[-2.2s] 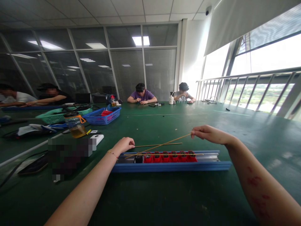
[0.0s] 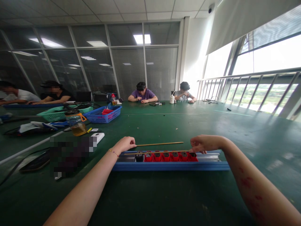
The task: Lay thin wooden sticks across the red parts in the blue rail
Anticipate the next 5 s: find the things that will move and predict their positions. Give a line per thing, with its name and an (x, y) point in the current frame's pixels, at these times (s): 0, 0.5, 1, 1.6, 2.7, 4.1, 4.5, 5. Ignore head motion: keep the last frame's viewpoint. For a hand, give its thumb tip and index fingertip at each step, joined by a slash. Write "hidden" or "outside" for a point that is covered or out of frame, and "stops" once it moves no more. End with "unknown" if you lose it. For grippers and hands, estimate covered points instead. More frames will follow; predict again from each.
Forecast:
thin wooden stick: (157, 144) (157, 144) (157, 145) (157, 144) (161, 141) (162, 151) (162, 150) (154, 135)
thin wooden stick: (157, 144) (157, 144) (157, 145) (157, 144) (161, 142) (162, 151) stops
thin wooden stick: (160, 152) (171, 137) (160, 144) (157, 145) (161, 143) (162, 153) stops
left hand: (137, 146)/(134, 146) (137, 145)/(134, 146) (139, 146)/(134, 146) (136, 146)/(136, 146) (142, 139)/(141, 141) (141, 149)/(140, 151) (147, 150)/(146, 154) (131, 126)/(131, 126)
right hand: (192, 151)/(195, 152) (202, 133)/(200, 135) (184, 141)/(182, 142) (180, 143)/(175, 142) (191, 139)/(190, 143) (190, 150)/(189, 152) (190, 150)/(190, 153) (191, 151)/(192, 153)

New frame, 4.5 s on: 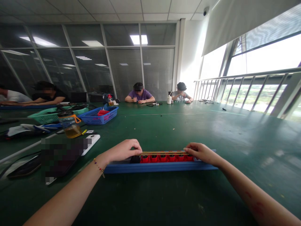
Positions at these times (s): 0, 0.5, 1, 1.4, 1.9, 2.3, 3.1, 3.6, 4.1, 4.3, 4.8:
thin wooden stick: (158, 151) (150, 136) (153, 141) (153, 145) stops
thin wooden stick: (158, 153) (156, 153) (156, 153) (162, 147) (171, 145) (158, 145) (155, 145) stops
thin wooden stick: (158, 154) (157, 155) (157, 155) (157, 155) (157, 155) (157, 155) (157, 155) (156, 155) (167, 141) (174, 139) (158, 143)
left hand: (143, 152)/(141, 155) (126, 128)/(127, 127) (136, 141)/(136, 141) (136, 145)/(137, 146) (138, 145)/(137, 146) (140, 148)/(137, 147) (138, 146)/(137, 146) (138, 146)/(137, 146) (138, 146)/(136, 146) (138, 146)/(136, 146) (141, 147)/(137, 146)
right hand: (186, 150)/(186, 153) (187, 151)/(188, 153) (191, 153)/(193, 156) (196, 138)/(199, 146) (198, 140)/(201, 145) (183, 145)/(180, 143) (182, 141)/(179, 139) (192, 151)/(194, 154) (199, 125)/(199, 130) (203, 126)/(203, 131) (184, 141)/(183, 141)

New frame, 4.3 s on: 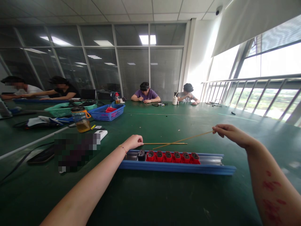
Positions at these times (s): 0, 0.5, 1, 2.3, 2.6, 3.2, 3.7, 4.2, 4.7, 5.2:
thin wooden stick: (161, 144) (161, 144) (160, 143) (161, 144) (160, 144) (162, 134) (165, 147) (165, 151) stops
thin wooden stick: (161, 144) (161, 144) (160, 144) (161, 144) (160, 144) (162, 134) (165, 148) (164, 152) stops
thin wooden stick: (182, 140) (164, 143) (160, 144) (161, 145) (160, 145) (162, 135) (165, 148) (164, 153) stops
left hand: (144, 144)/(142, 144) (147, 145)/(143, 144) (145, 145)/(143, 145) (144, 145)/(144, 145) (138, 144)/(144, 145) (143, 134)/(145, 135) (146, 143)/(147, 142) (146, 148)/(144, 149) stops
right hand: (213, 129)/(212, 134) (191, 143)/(190, 142) (190, 147)/(183, 139) (189, 147)/(185, 140) (184, 144)/(180, 143) (192, 137)/(188, 139) (196, 144)/(195, 149) (195, 152)/(195, 154) stops

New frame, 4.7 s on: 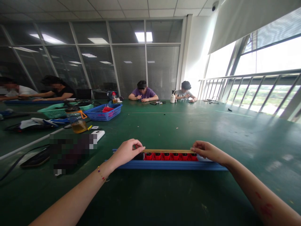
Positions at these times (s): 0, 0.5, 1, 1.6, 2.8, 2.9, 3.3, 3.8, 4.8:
thin wooden stick: (162, 150) (162, 149) (162, 150) (155, 133) (156, 142) stops
thin wooden stick: (162, 151) (162, 151) (162, 151) (161, 151) (175, 142) (180, 140) (179, 141) (160, 142) (158, 142)
left hand: (145, 147)/(142, 149) (144, 146)/(142, 149) (147, 149)/(145, 152) (134, 126)/(133, 126) (142, 142)/(143, 143) (142, 142)/(143, 143) (144, 141)/(142, 144) (143, 144)/(142, 144) (143, 143)/(143, 143)
right hand: (192, 150)/(193, 152) (193, 149)/(192, 151) (193, 149)/(191, 151) (195, 150)/(192, 149) (213, 136)/(209, 133) (219, 134)/(215, 131) (209, 136)/(206, 136) (185, 140)/(182, 141) (202, 146)/(197, 146)

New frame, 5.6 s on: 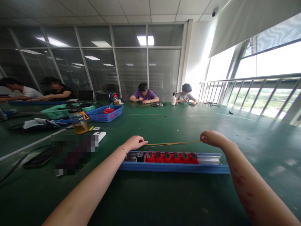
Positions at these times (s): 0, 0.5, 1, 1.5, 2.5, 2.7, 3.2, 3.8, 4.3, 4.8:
thin wooden stick: (159, 144) (159, 144) (159, 144) (158, 144) (155, 138) (154, 135) (156, 141) (158, 149) (158, 151) (159, 152)
thin wooden stick: (159, 144) (159, 145) (159, 144) (158, 144) (154, 138) (154, 135) (156, 141) (158, 150) (158, 152) (158, 152)
thin wooden stick: (173, 144) (160, 145) (159, 145) (158, 145) (154, 138) (154, 136) (156, 142) (158, 150) (158, 153) (159, 153)
left hand: (148, 142)/(144, 145) (145, 145)/(144, 145) (145, 145)/(144, 145) (145, 145)/(144, 146) (145, 138)/(145, 140) (145, 137)/(146, 139) (148, 142)/(148, 146) (143, 148)/(139, 151) (142, 151)/(136, 153) (140, 151)/(135, 153)
right hand: (205, 141)/(202, 143) (188, 144)/(181, 142) (190, 148)/(184, 144) (187, 149)/(182, 143) (185, 142)/(181, 134) (182, 142)/(179, 131) (181, 141)/(187, 149) (190, 151)/(193, 154) (188, 153)/(192, 153) (188, 154)/(190, 153)

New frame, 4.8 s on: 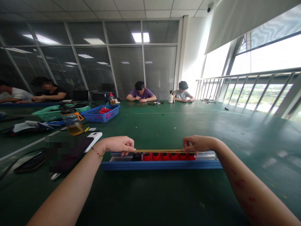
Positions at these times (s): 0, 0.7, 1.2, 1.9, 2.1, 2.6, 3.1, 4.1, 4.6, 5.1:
thin wooden stick: (155, 150) (155, 150) (155, 150) (155, 148) (154, 143) (151, 132) (155, 141) (156, 143) stops
thin wooden stick: (155, 151) (155, 151) (155, 152) (157, 151) (156, 151) (156, 151) (156, 151) (165, 141) (158, 143) (156, 144)
left hand: (137, 151)/(131, 153) (136, 151)/(131, 152) (135, 150)/(133, 153) (138, 146)/(138, 147) (140, 139)/(139, 142) (127, 128)/(127, 128) (138, 142)/(138, 142) (138, 144)/(138, 145) (142, 143)/(136, 147) (139, 146)/(138, 146)
right hand: (184, 151)/(187, 150) (185, 151)/(187, 151) (186, 154)/(187, 151) (186, 154)/(186, 150) (185, 154)/(185, 149) (192, 144)/(190, 142) (184, 151)/(181, 155) (195, 135)/(194, 137) (184, 142)/(181, 144) (178, 143)/(173, 141)

